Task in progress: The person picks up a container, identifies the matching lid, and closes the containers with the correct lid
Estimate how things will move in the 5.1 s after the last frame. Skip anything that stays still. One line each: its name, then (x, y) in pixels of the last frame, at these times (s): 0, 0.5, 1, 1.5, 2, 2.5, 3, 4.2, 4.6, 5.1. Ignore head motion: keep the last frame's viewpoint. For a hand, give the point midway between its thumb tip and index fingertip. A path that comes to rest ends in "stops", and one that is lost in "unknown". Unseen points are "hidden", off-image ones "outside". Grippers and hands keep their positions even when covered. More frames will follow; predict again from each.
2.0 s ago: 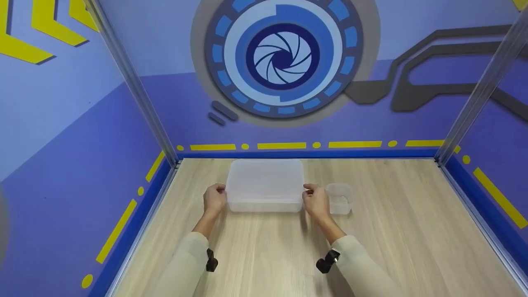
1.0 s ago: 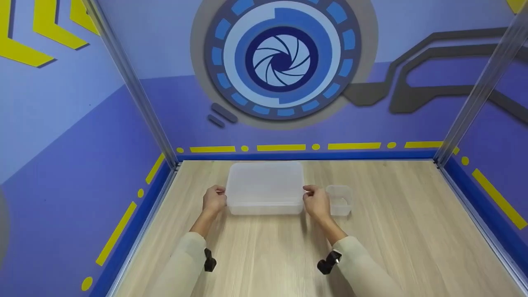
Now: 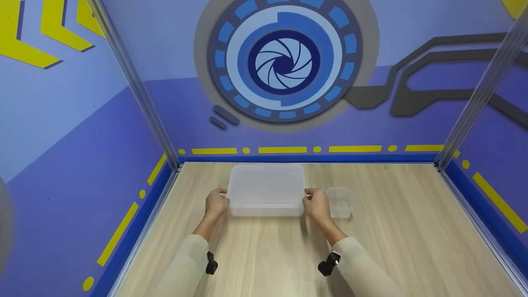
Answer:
left hand: (230, 199) (231, 198) (230, 198) (230, 201) (230, 197) (230, 198) (230, 197) (231, 197) (230, 195) (251, 191)

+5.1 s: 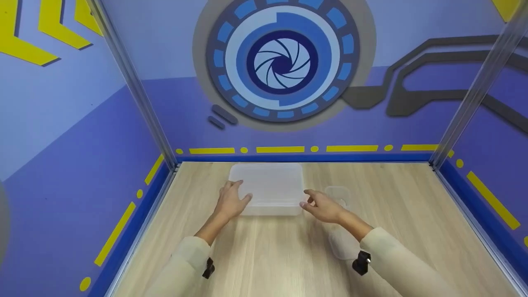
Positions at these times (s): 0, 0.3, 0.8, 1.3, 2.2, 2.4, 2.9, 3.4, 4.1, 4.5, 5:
left hand: (250, 190) (265, 191) (277, 194) (285, 199) (302, 209) (304, 211) (310, 217) (319, 222) (325, 229) (329, 232) (330, 235)
right hand: (306, 200) (309, 199) (310, 203) (313, 205) (324, 210) (327, 212) (334, 216) (341, 220) (345, 227) (347, 231) (348, 234)

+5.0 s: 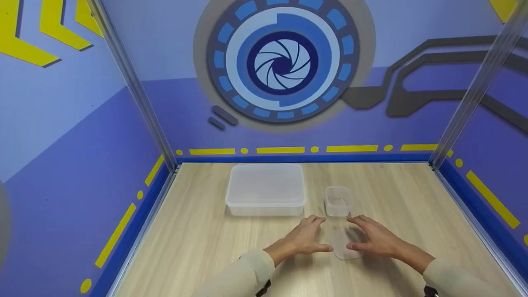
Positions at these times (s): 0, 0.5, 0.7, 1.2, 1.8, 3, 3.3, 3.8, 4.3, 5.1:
left hand: (331, 235) (336, 239) (338, 242) (342, 245) stops
right hand: (349, 233) (350, 237) (351, 240) (352, 245) stops

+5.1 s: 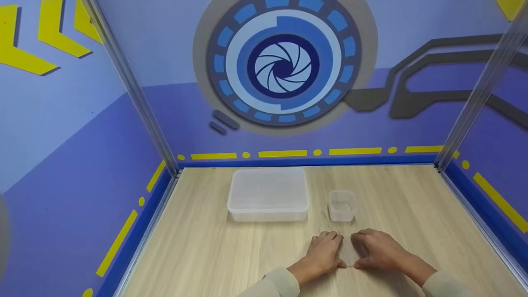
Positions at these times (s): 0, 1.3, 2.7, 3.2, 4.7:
small translucent square lid: (348, 251) (348, 251) (345, 241) (343, 235) (337, 225)
left hand: (347, 254) (347, 254) (340, 242) (336, 238) (326, 224)
right hand: (355, 252) (356, 252) (351, 240) (348, 236) (351, 229)

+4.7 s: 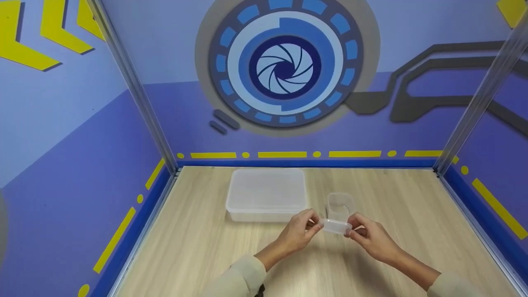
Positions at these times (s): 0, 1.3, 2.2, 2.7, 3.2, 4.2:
small translucent square lid: (335, 227) (334, 218) (334, 221) (334, 223) (336, 218) (342, 200)
left hand: (324, 226) (324, 214) (327, 223) (328, 223) (329, 220) (335, 201)
right hand: (348, 231) (350, 218) (349, 219) (345, 222) (345, 222) (352, 205)

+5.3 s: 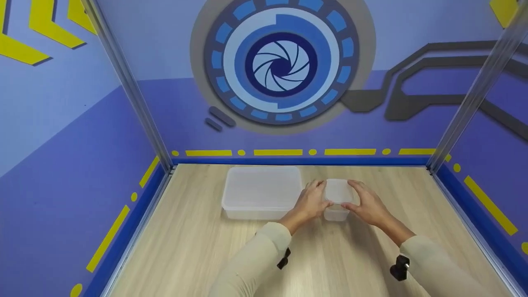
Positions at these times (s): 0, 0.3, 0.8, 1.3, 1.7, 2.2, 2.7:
small translucent square lid: (338, 191) (337, 195) (336, 198) stops
left hand: (331, 194) (330, 196) (330, 201) (330, 203) (330, 206) stops
right hand: (348, 195) (347, 198) (346, 201) (346, 202) (346, 204) stops

